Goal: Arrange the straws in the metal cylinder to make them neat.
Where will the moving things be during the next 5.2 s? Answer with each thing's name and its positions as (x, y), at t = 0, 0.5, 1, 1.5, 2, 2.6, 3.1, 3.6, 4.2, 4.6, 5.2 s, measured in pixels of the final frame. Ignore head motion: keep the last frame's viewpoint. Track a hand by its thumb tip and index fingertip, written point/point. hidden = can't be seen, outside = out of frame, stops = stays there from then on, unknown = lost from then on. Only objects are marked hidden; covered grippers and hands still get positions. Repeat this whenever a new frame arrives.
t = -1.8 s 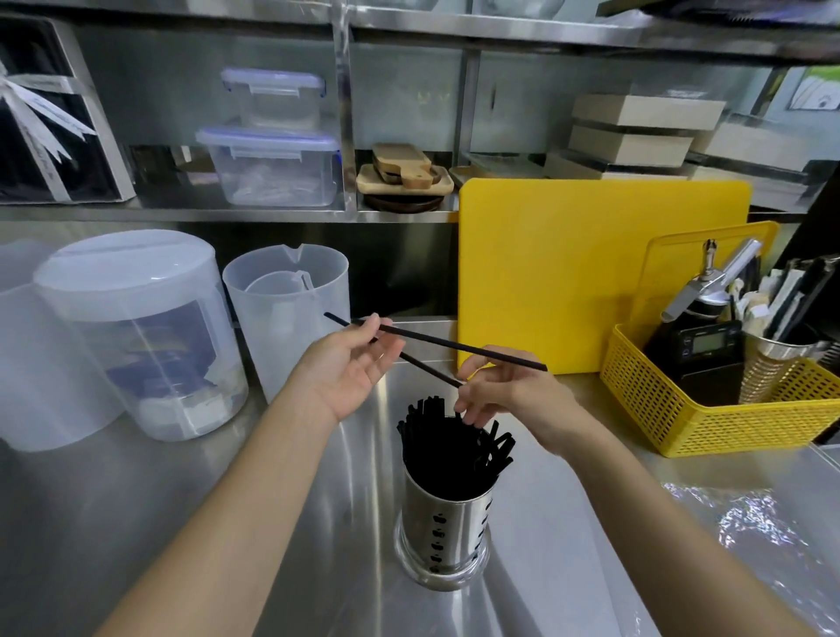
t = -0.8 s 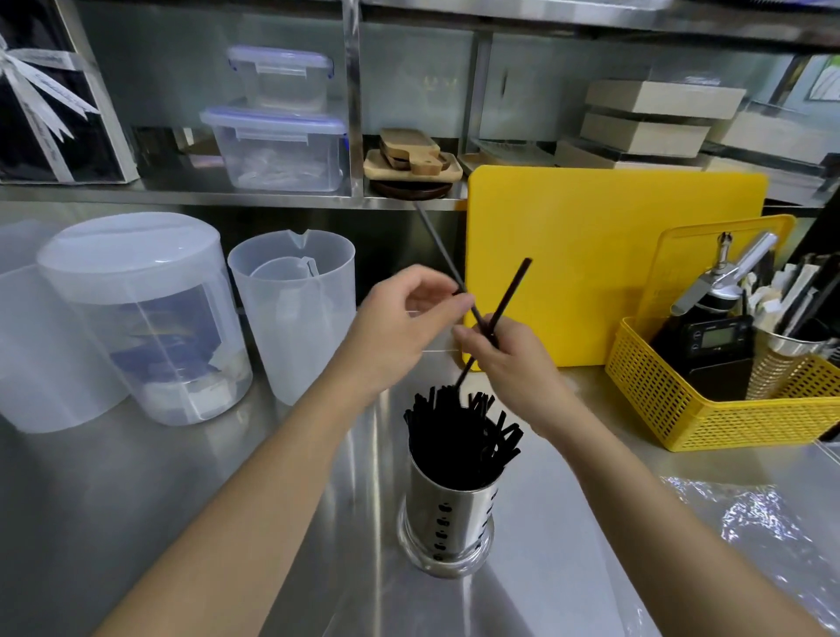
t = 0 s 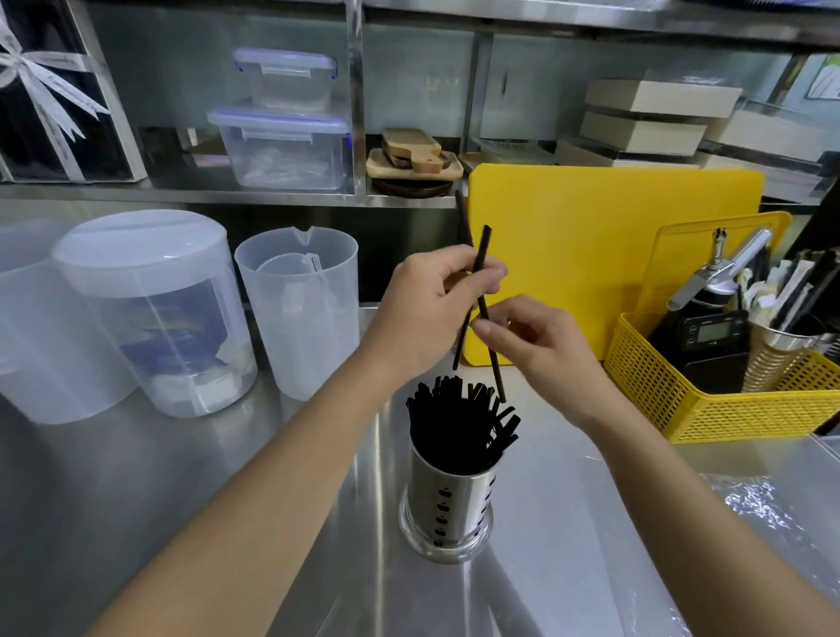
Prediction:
black straw: (470, 298) (528, 333) hidden hidden hidden hidden hidden hidden hidden hidden hidden
black straw: (482, 305) (430, 330) hidden hidden hidden hidden hidden hidden hidden hidden hidden
black straw: hidden hidden hidden hidden hidden hidden hidden hidden (462, 357) (477, 285) (453, 331)
left hand: (497, 265)/(505, 265) (445, 300)/(449, 290) (418, 354)/(427, 356) (379, 389)/(401, 390) (406, 404)/(422, 405) (426, 422)/(432, 408) (424, 398)/(429, 399) (432, 378)/(412, 358) (425, 371)/(421, 364) (395, 284)/(390, 288) (452, 294)/(452, 308)
right hand: (469, 323)/(476, 338) (490, 360)/(493, 362) (478, 391)/(478, 395) (398, 379)/(391, 380) (434, 376)/(407, 392) (425, 384)/(418, 392) (427, 382)/(423, 390) (418, 364)/(413, 363) (459, 290)/(467, 302) (566, 237)/(565, 253) (507, 319)/(511, 328)

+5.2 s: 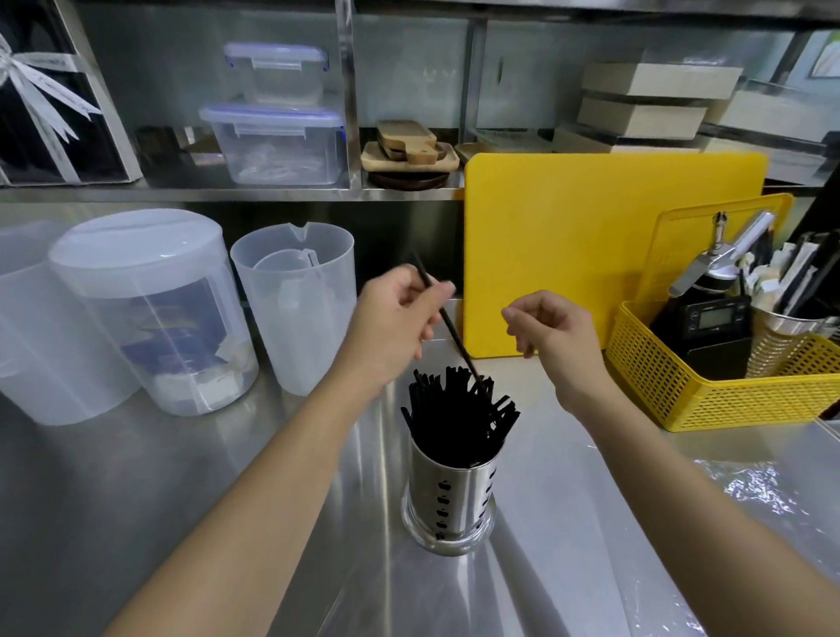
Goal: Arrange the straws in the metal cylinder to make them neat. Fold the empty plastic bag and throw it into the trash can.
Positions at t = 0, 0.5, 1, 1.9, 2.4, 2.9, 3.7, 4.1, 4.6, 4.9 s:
clear plastic bag: (742, 532) (742, 532) (742, 532) outside (781, 616) (779, 602) outside (762, 570) (771, 609) outside
left hand: (446, 284)/(446, 300) (482, 414)/(463, 417) (592, 383)/(565, 347) (704, 585)/(648, 512) (658, 533)/(648, 543) (623, 530)/(638, 516) (649, 552)/(729, 590) (621, 471)/(679, 519) (663, 561)/(662, 560) (632, 565)/(670, 577)
right hand: (503, 309)/(507, 318) (483, 351)/(485, 361) (589, 376)/(587, 386) (798, 572)/outside (831, 556)/(837, 559) outside/(838, 585) (819, 612)/(771, 578) (774, 537)/(780, 534) (801, 585)/(791, 572) (810, 605)/(824, 610)

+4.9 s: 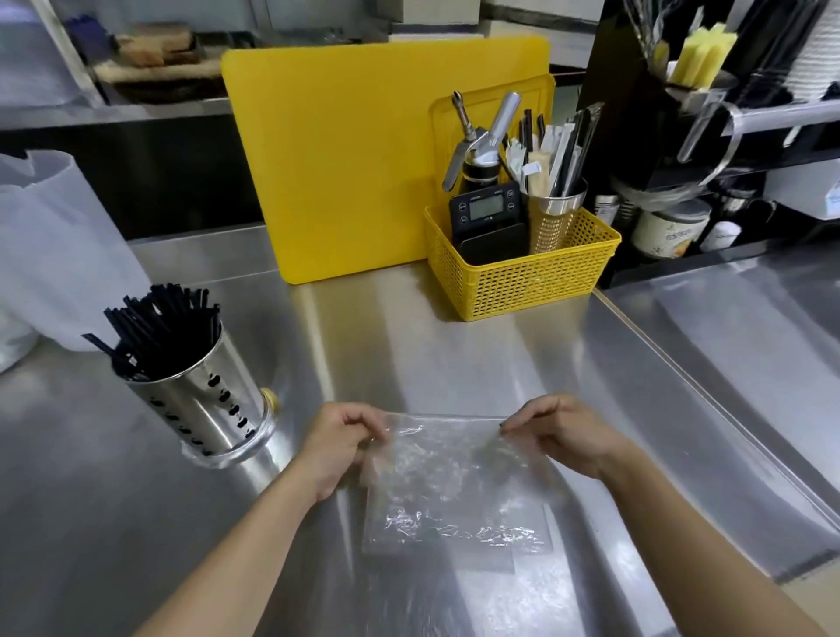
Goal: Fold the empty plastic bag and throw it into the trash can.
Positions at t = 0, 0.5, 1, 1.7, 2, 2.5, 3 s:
clear plastic bag: (455, 486) (464, 494) (500, 583) outside outside (704, 636) (646, 626)
left hand: (374, 437)/(386, 438) (411, 476)/(402, 470) (449, 528)/(438, 508) outside/(836, 614) outside outside/(691, 636) outside
right hand: (517, 436)/(509, 436) (532, 433)/(507, 422) (584, 600)/(591, 571) outside outside outside/(716, 636) outside/(659, 634)

